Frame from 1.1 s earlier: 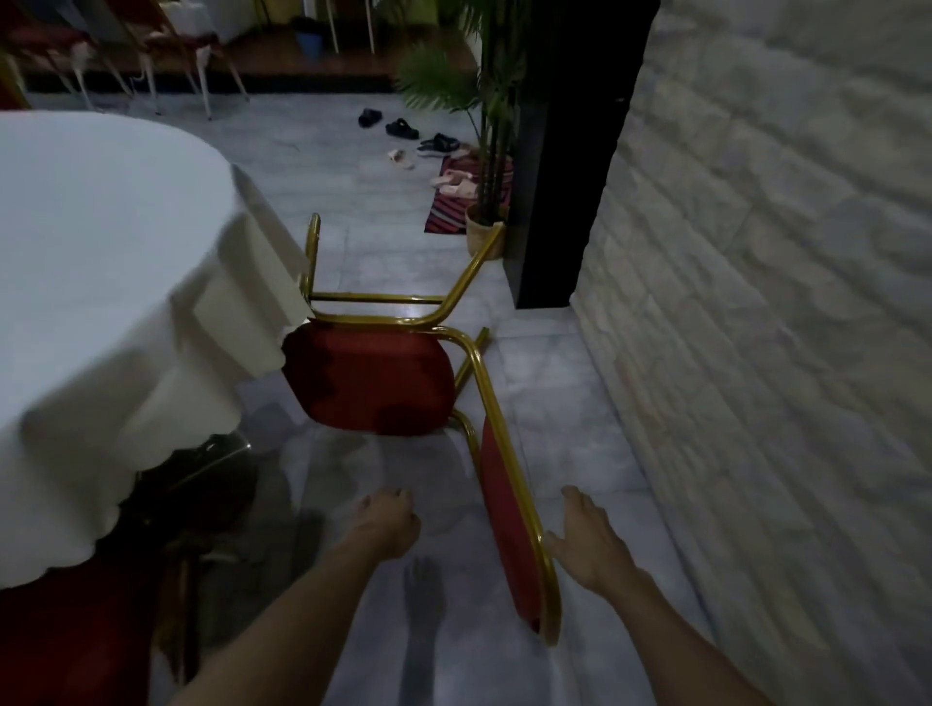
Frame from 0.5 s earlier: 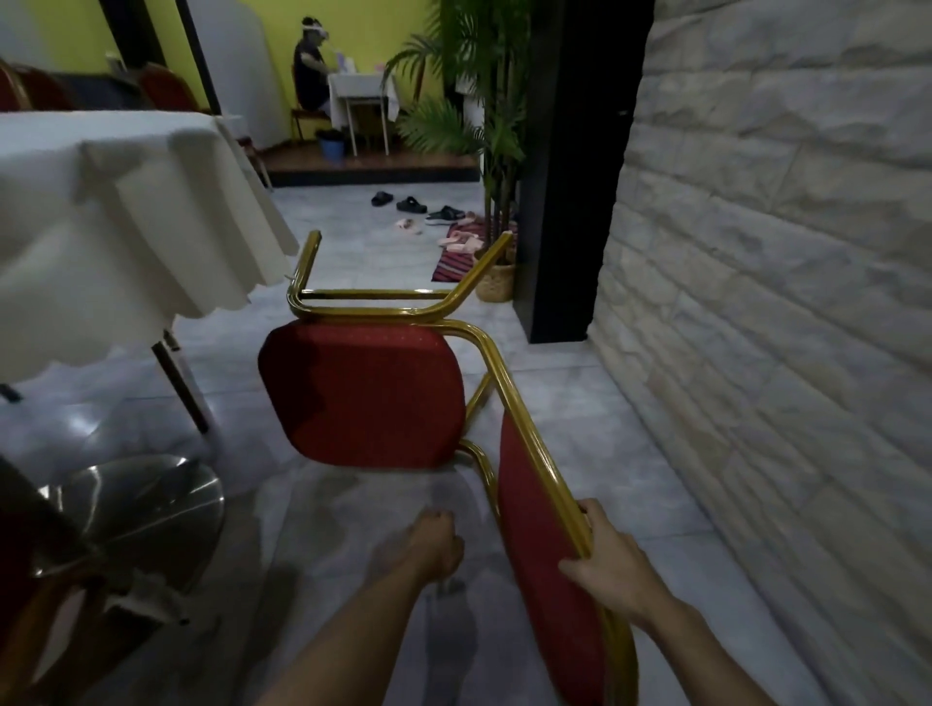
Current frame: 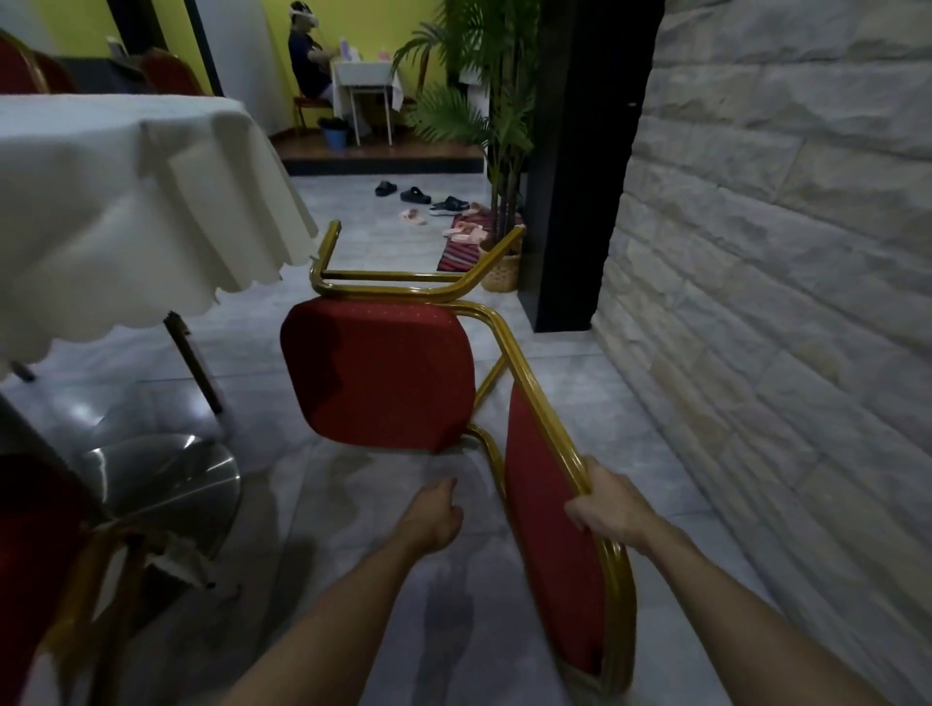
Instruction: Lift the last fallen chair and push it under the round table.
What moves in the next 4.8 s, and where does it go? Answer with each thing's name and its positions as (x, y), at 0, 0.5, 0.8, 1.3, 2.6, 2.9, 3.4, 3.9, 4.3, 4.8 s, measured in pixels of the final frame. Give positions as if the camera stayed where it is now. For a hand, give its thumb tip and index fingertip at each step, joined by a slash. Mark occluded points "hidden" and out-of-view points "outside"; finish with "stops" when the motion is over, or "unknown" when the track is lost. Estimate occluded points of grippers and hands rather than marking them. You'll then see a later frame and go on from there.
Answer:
red padded chair with gold frame: (454, 415) (452, 380) (452, 275) (495, 121) outside outside (437, 50) (417, 42) (419, 53) (419, 20)
left hand: (457, 503)/(445, 474) (456, 490)/(449, 460) (457, 397)/(454, 379) (512, 202)/(523, 247) outside/(587, 153) (589, 65)/(605, 69) (398, 71)/(422, 91) outside (469, 17)/outside (483, 6)/(490, 52)
right hand: (577, 517)/(568, 484) (595, 483)/(582, 452) (638, 313)/(620, 302) outside outside outside outside outside/(608, 19) outside outside

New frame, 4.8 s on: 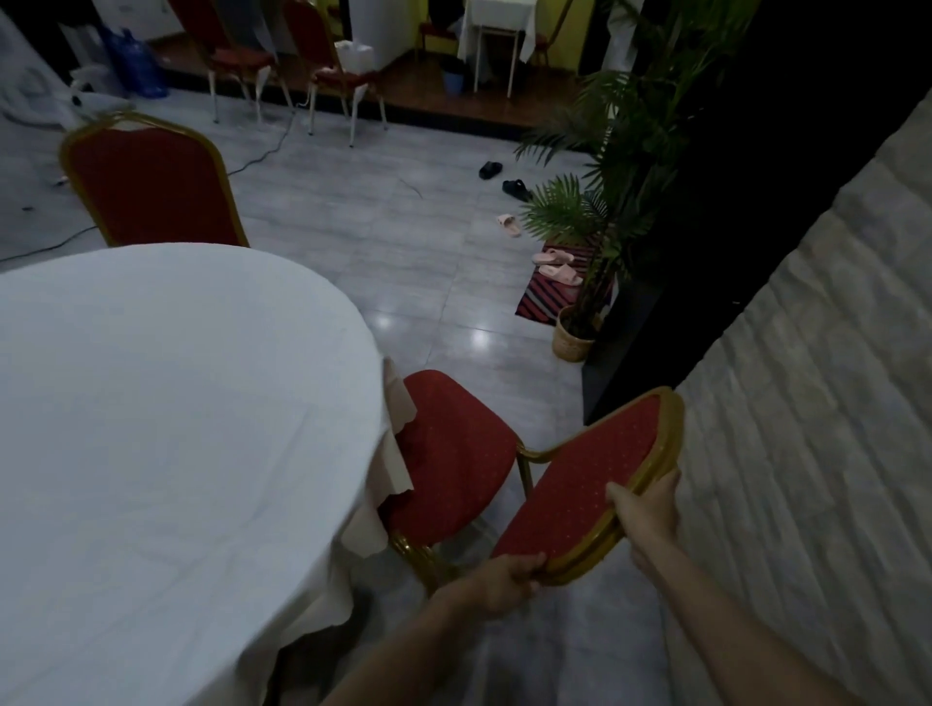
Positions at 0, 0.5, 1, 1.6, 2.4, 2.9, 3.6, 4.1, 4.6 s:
red padded chair with gold frame: (510, 473) (509, 460) (526, 454) (525, 459) (536, 441) (551, 449) (520, 410) (516, 389) (513, 394)
left hand: (538, 580)/(544, 555) (454, 506)/(463, 520) (528, 493)/(528, 500) (559, 515)/(544, 535) (542, 504)/(543, 509) (605, 501)/(593, 505) (567, 439)/(559, 445) (568, 413)/(555, 406) (574, 409)/(560, 401)
right hand: (609, 490)/(654, 456) (608, 483)/(657, 439) (627, 424)/(654, 388) (626, 400)/(651, 388) (618, 378)/(632, 365) (623, 359)/(636, 341) (575, 316)/(577, 289) (571, 320)/(581, 299) (573, 333)/(580, 302)

